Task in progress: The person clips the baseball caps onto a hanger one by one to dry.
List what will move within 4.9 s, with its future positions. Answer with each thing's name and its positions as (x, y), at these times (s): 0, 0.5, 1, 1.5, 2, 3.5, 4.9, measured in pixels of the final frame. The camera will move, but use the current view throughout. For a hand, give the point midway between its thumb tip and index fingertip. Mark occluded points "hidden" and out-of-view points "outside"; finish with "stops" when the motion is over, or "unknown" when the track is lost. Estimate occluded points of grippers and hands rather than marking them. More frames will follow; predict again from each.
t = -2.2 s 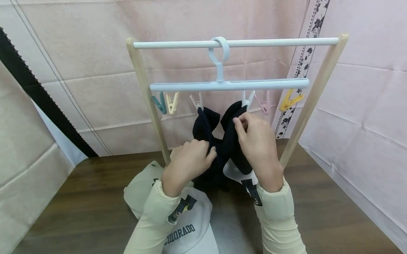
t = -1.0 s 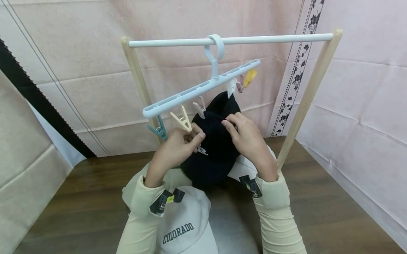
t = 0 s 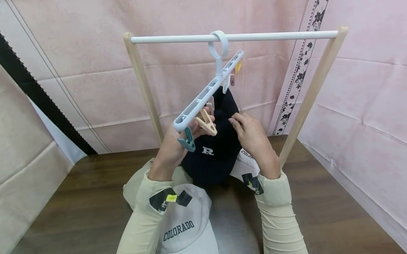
navy cap with R logo: (212, 150) (214, 150) (213, 152) (206, 149) (200, 148) (217, 123) (217, 123)
white Colorado cap: (184, 224) (184, 224) (184, 224) (184, 224) (184, 224) (183, 228) (202, 215)
left hand: (202, 112) (202, 116) (197, 113) (190, 116) (180, 110) (184, 112) (188, 115)
right hand: (229, 123) (231, 122) (235, 121) (230, 130) (200, 154) (178, 198) (199, 178)

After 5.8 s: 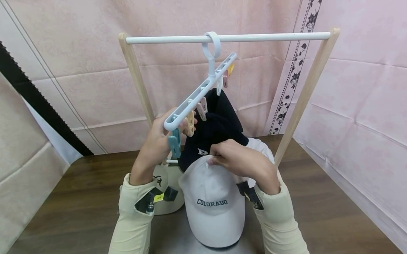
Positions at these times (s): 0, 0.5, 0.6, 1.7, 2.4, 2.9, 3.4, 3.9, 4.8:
navy cap with R logo: (210, 134) (210, 134) (210, 134) (210, 134) (210, 134) (210, 134) (222, 126) (219, 138) (201, 149)
black cap with R logo: (224, 109) (224, 109) (224, 109) (224, 109) (224, 109) (224, 109) (225, 103) (228, 110) (231, 136)
white Colorado cap: (212, 200) (212, 176) (211, 174) (214, 173) (210, 167) (204, 167) (203, 162) (195, 165) (177, 147)
left hand: (189, 118) (192, 120) (193, 120) (198, 116) (198, 117) (197, 121) (193, 128) (182, 115) (167, 106)
right hand: (208, 165) (208, 150) (208, 147) (208, 140) (205, 133) (210, 131) (235, 114) (235, 110) (228, 129)

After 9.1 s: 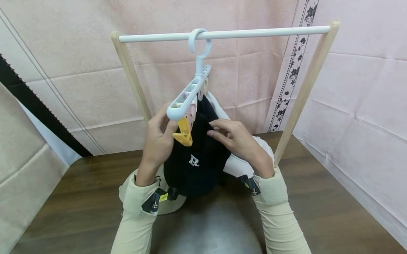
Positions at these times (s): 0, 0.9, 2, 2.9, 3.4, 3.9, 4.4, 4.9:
light blue clip hanger: (195, 86) (190, 81) (153, 82) (157, 85) (162, 86) (162, 86) stops
navy cap with R logo: (208, 114) (223, 121) (207, 138) stops
black cap with R logo: (195, 158) (194, 159) (166, 156) (187, 163) stops
white Colorado cap: (218, 109) (232, 106) (213, 121) stops
left hand: (180, 110) (173, 113) (136, 111) (127, 103) (138, 110) (144, 111) (158, 111) (161, 111)
right hand: (206, 133) (233, 120) (255, 141) (255, 146) (251, 142) (255, 135) (254, 132) (248, 127)

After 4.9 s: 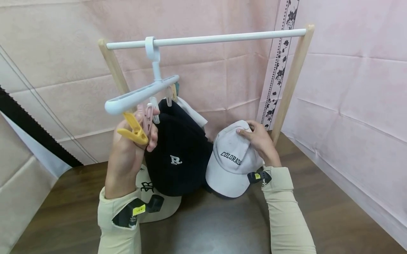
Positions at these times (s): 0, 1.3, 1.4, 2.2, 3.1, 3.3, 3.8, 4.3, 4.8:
light blue clip hanger: (153, 88) (151, 89) (151, 88) (154, 88) (165, 92) (165, 93) (168, 93) stops
white Colorado cap: (231, 159) (237, 153) (241, 151) (240, 160) (225, 181) (217, 188) (207, 191) (195, 184) (193, 180)
left hand: (150, 112) (144, 107) (144, 107) (144, 108) (168, 128) (170, 121) (173, 120) (172, 119) (175, 119)
right hand: (238, 127) (238, 122) (236, 122) (232, 124) (213, 147) (203, 155) (188, 161) (181, 149) (183, 140)

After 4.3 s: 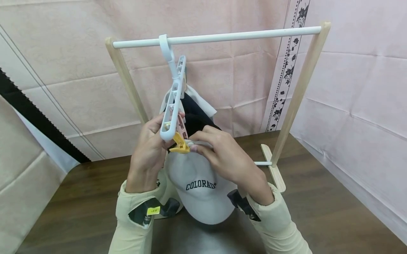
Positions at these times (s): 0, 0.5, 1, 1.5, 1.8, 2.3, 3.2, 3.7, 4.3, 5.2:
light blue clip hanger: (175, 92) (177, 92) (181, 94) (183, 90) (187, 87) (199, 85) (209, 84) (212, 81) (205, 83) (211, 80)
navy cap with R logo: (196, 109) (196, 109) (196, 109) (196, 109) (171, 127) (180, 130) (192, 131) (196, 147) (200, 133) (214, 136)
black cap with R logo: (195, 125) (195, 125) (195, 125) (195, 125) (182, 142) (199, 147) (199, 145) (222, 142) (226, 131) (234, 116)
white Colorado cap: (202, 102) (202, 102) (202, 102) (202, 102) (154, 106) (163, 107) (173, 117) (172, 125) (168, 140) (191, 152)
white Colorado cap: (201, 183) (200, 179) (202, 178) (207, 173) (219, 168) (238, 161) (235, 161) (250, 143) (244, 107) (254, 101)
left hand: (179, 118) (182, 117) (188, 119) (187, 132) (171, 119) (167, 117) (188, 136) (198, 139) (214, 145) (170, 127)
right hand: (188, 148) (190, 139) (197, 136) (211, 129) (228, 121) (252, 116) (277, 105) (268, 94) (238, 106) (252, 113)

